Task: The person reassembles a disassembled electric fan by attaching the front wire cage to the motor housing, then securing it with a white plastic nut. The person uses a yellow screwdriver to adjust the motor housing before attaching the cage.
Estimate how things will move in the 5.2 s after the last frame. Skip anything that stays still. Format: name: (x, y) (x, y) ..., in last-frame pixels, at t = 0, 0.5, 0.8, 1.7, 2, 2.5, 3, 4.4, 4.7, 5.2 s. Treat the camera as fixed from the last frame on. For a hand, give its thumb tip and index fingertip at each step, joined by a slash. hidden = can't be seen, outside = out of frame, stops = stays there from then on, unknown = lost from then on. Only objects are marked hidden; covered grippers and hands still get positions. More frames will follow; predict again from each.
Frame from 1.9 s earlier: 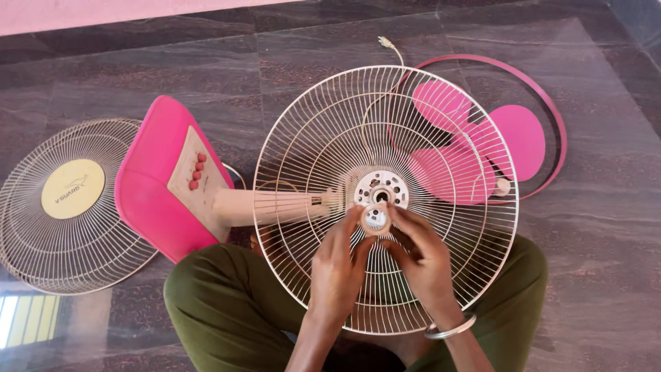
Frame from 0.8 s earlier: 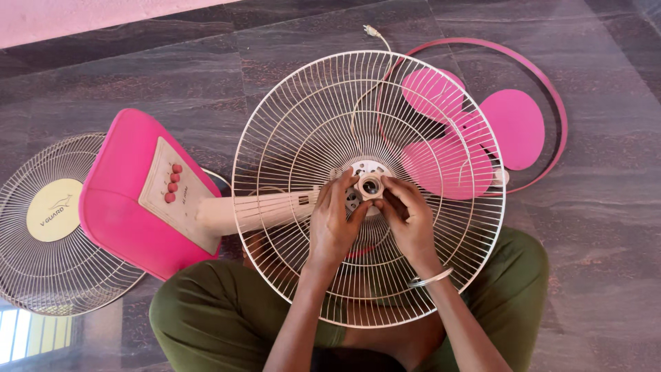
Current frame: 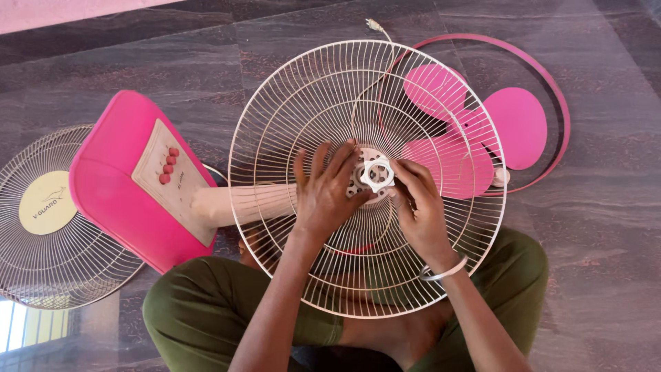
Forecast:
white plastic nut: (377, 174) (400, 150) (391, 150) (381, 155) (382, 153) (360, 166) (362, 170) stops
left hand: (371, 201)/(354, 157) (372, 188)/(349, 151) (369, 183)/(347, 151) (363, 172)/(351, 164) (358, 185)/(353, 166) (356, 182)/(348, 160) (354, 185)/(346, 148) (354, 188)/(349, 155) (353, 189)/(347, 157) (361, 195)/(346, 157)
right hand: (386, 191)/(390, 161) (412, 164)/(417, 154) (399, 163)/(407, 146) (389, 167)/(396, 147) (393, 164)/(397, 145) (371, 182)/(373, 154) (373, 184)/(374, 156) (374, 182)/(370, 164) (375, 182)/(372, 164) (373, 184)/(374, 167)

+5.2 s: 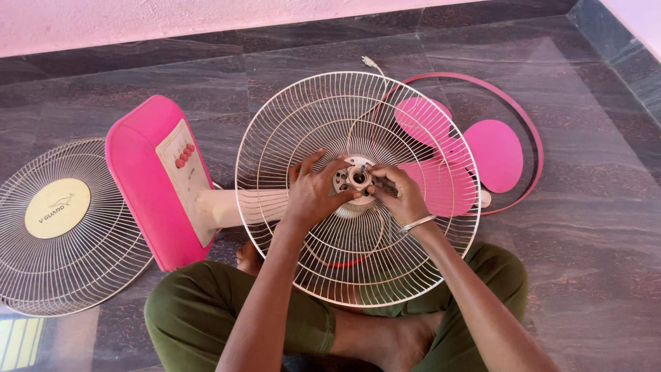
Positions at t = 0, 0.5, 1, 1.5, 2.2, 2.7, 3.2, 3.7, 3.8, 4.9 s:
left hand: (358, 198)/(345, 163) (353, 196)/(342, 159) (353, 192)/(343, 158) (359, 199)/(345, 166) (357, 196)/(343, 163) (355, 195)/(340, 181) (351, 194)/(342, 166) stops
right hand: (369, 189)/(371, 174) (369, 189)/(367, 172) (368, 190)/(370, 175) (369, 186)/(369, 174) (365, 189)/(364, 171) (363, 194)/(362, 168) (366, 194)/(370, 159) (365, 193)/(368, 168) (367, 193)/(369, 163) (371, 188)/(365, 169)

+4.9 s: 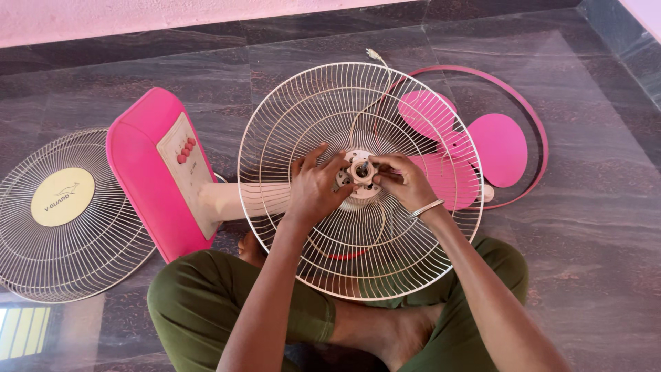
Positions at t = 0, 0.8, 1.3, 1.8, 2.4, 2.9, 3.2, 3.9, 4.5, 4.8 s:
right hand: (374, 180)/(369, 161) (378, 177)/(372, 157) (374, 180)/(367, 163) (374, 179)/(368, 161) (370, 183)/(370, 169) (368, 185)/(367, 167) (364, 187)/(370, 170) (363, 189)/(371, 169) (370, 186)/(367, 167) (369, 187)/(369, 168)

